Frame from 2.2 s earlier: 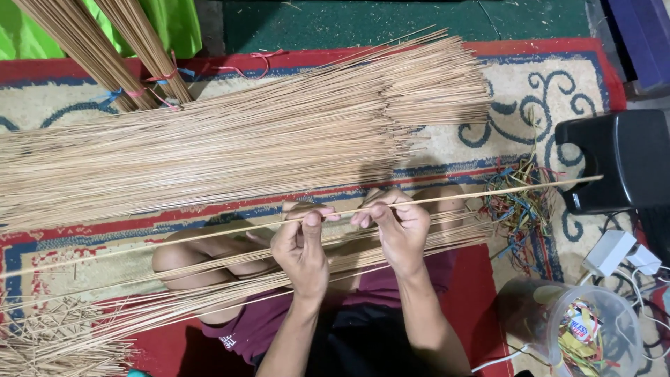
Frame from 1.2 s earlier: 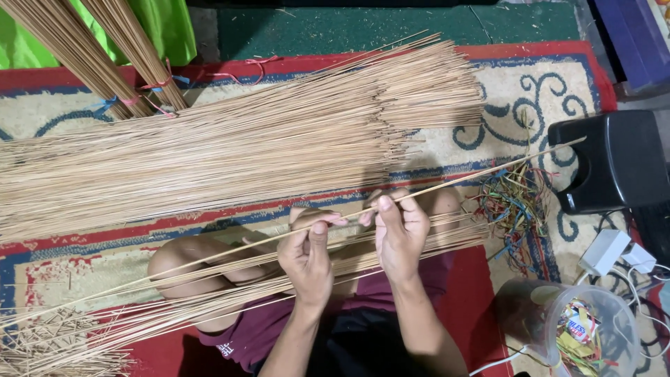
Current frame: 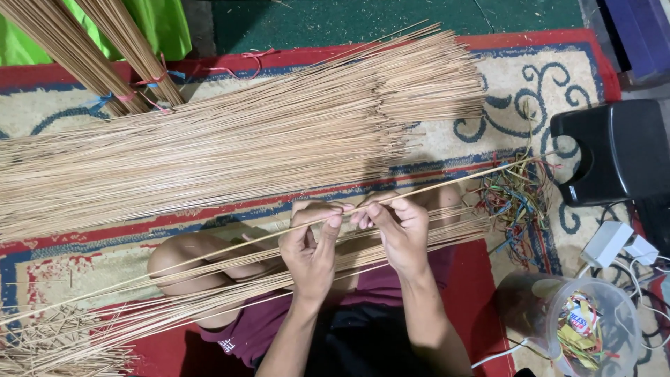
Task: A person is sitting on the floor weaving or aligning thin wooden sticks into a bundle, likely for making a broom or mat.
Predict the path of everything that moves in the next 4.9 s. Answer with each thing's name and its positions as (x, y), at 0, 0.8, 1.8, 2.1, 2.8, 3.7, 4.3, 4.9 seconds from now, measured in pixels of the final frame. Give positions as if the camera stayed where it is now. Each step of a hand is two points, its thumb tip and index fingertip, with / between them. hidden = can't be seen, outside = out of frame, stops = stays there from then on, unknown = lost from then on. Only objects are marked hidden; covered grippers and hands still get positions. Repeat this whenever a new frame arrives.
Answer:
long thin wooden stick: (274, 235) (279, 246) (276, 228) (269, 216) (270, 204) (250, 211) (224, 214) (196, 219)
left hand: (338, 214)/(343, 213) (332, 217)/(344, 217) (316, 211)/(329, 211) (305, 207)/(319, 207) (327, 210)/(331, 207) (330, 199)/(307, 192) (321, 194)/(303, 196) (344, 196)/(322, 186)
right hand: (370, 204)/(361, 211) (370, 207)/(368, 208) (384, 192)/(375, 203) (382, 204)/(378, 216) (419, 186)/(410, 190) (386, 192)/(390, 171) (385, 190)/(386, 181) (385, 192)/(376, 190)

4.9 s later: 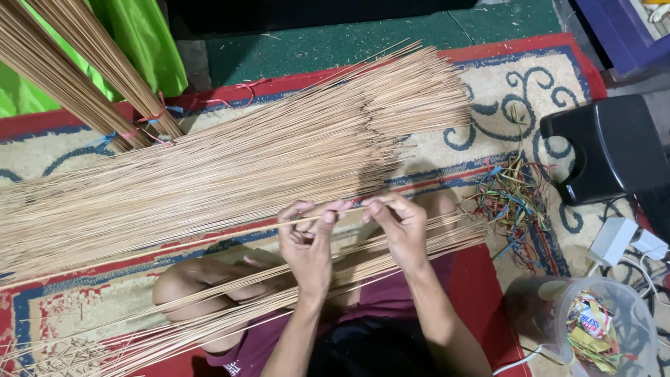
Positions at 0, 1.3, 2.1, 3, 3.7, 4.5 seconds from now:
long thin wooden stick: (194, 243) (203, 244) (193, 249) (194, 275) (194, 289) (184, 254)
left hand: (331, 210)/(310, 203) (325, 234)/(306, 225) (307, 224)/(293, 224) (314, 227)/(303, 232) (320, 228)/(309, 235) (304, 224)/(295, 227)
right hand: (371, 203)/(364, 202) (396, 228)/(400, 219) (384, 213)/(376, 218) (383, 208)/(367, 221) (376, 208)/(363, 225) (361, 216)/(350, 214)

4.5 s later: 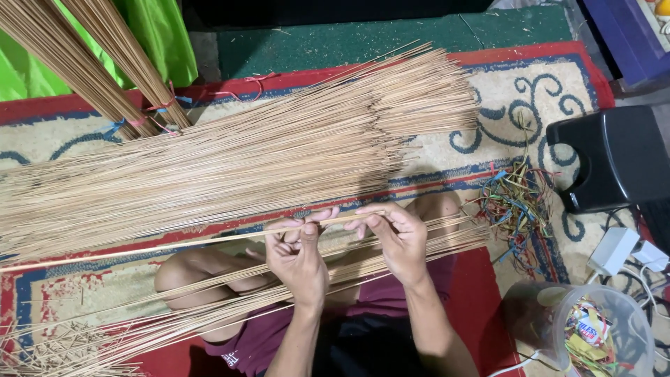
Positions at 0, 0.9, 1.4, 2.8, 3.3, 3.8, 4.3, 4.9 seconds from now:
long thin wooden stick: (191, 243) (193, 265) (196, 288) (184, 273) (174, 266) (193, 228) (206, 268) hidden
small loose bunch of thin sticks: (256, 289) (256, 289) (256, 289) (256, 289) (256, 289) (256, 289) (256, 289) (260, 266)
left hand: (310, 219)/(301, 222) (310, 221)/(304, 226) (329, 226)/(321, 231) (324, 204)/(319, 206) (326, 220)/(312, 211) (296, 205)/(305, 200) (307, 262)/(308, 227) (282, 263)/(283, 256)
right hand: (367, 214)/(355, 212) (380, 214)/(362, 215) (363, 213)/(359, 221) (390, 189)/(376, 193) (359, 223)/(352, 226) (378, 205)/(374, 201) (395, 218)/(390, 221) (397, 234)/(394, 225)

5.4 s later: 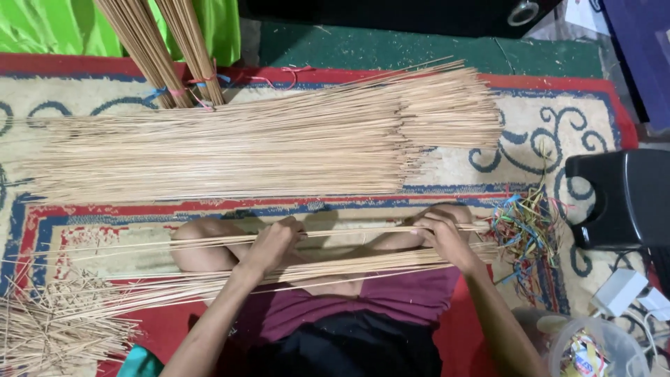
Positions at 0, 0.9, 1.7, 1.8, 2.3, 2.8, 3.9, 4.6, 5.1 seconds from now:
small loose bunch of thin sticks: (270, 238) (276, 238) (270, 244) (272, 243) (270, 243) (270, 244) (272, 254) (263, 270) (263, 270)
left hand: (300, 252)/(300, 234) (297, 243)/(299, 240) (299, 242)/(302, 237) (298, 243)/(300, 238) (297, 242)/(302, 240) (299, 240)/(302, 239) (301, 252)/(301, 255) (283, 199)/(283, 200) (218, 138)/(238, 147)
right hand: (413, 230)/(410, 230) (420, 232)/(417, 226) (423, 229)/(417, 222) (421, 231)/(417, 224) (422, 231)/(415, 224) (421, 226)/(418, 220) (414, 239)/(408, 232) (357, 166)/(359, 166) (441, 149)/(482, 141)

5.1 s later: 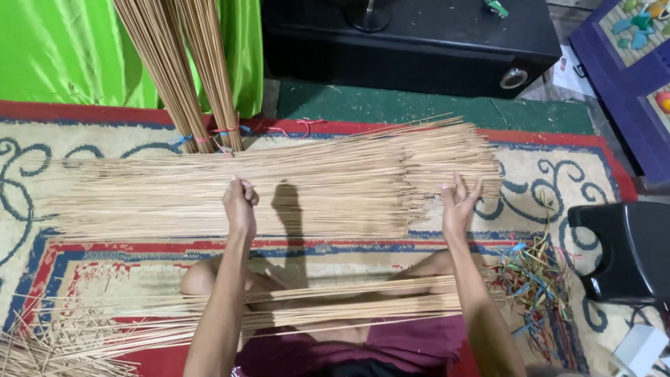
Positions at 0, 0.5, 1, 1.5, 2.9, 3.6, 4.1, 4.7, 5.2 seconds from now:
long thin wooden stick: hidden (451, 193) (495, 213) (489, 231) (494, 257) (497, 247) (486, 262) (482, 258) (478, 259)
left hand: (231, 176)/(249, 184) (249, 191)/(268, 194) (318, 226)/(341, 228) (340, 243)/(357, 241) (340, 245)/(354, 247) (363, 257)/(364, 249) (358, 256)/(360, 247) (363, 255)/(367, 250) (366, 258)/(372, 240)
right hand: (445, 188)/(484, 180) (449, 174)/(442, 172) (399, 215)/(393, 214) (399, 233)/(390, 239) (415, 242)/(406, 223) (407, 257)/(397, 246) (402, 257)/(397, 251) (399, 261)/(398, 252) (400, 261)/(398, 258)

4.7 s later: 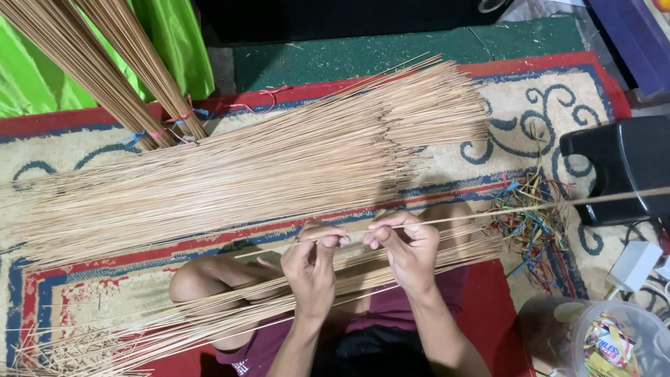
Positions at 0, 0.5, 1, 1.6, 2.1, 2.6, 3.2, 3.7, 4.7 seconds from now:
long thin wooden stick: (461, 218) (456, 219) (450, 230) (445, 229) (411, 228) (391, 227) (347, 231) (314, 229) (260, 238)
left hand: (338, 236)/(342, 230) (339, 240)/(345, 219) (347, 234)/(350, 234) (341, 231)/(345, 229) (334, 237)/(339, 225) (324, 230)/(327, 230) (319, 230)/(318, 232) (311, 226)/(307, 226) (328, 225)/(329, 227)
right hand: (377, 236)/(376, 226) (377, 235)/(376, 233) (379, 237)/(379, 226) (386, 228)/(385, 213) (377, 226)/(370, 207) (388, 225)/(388, 196) (386, 224)/(386, 193) (388, 216)/(395, 184) (385, 216)/(380, 198)

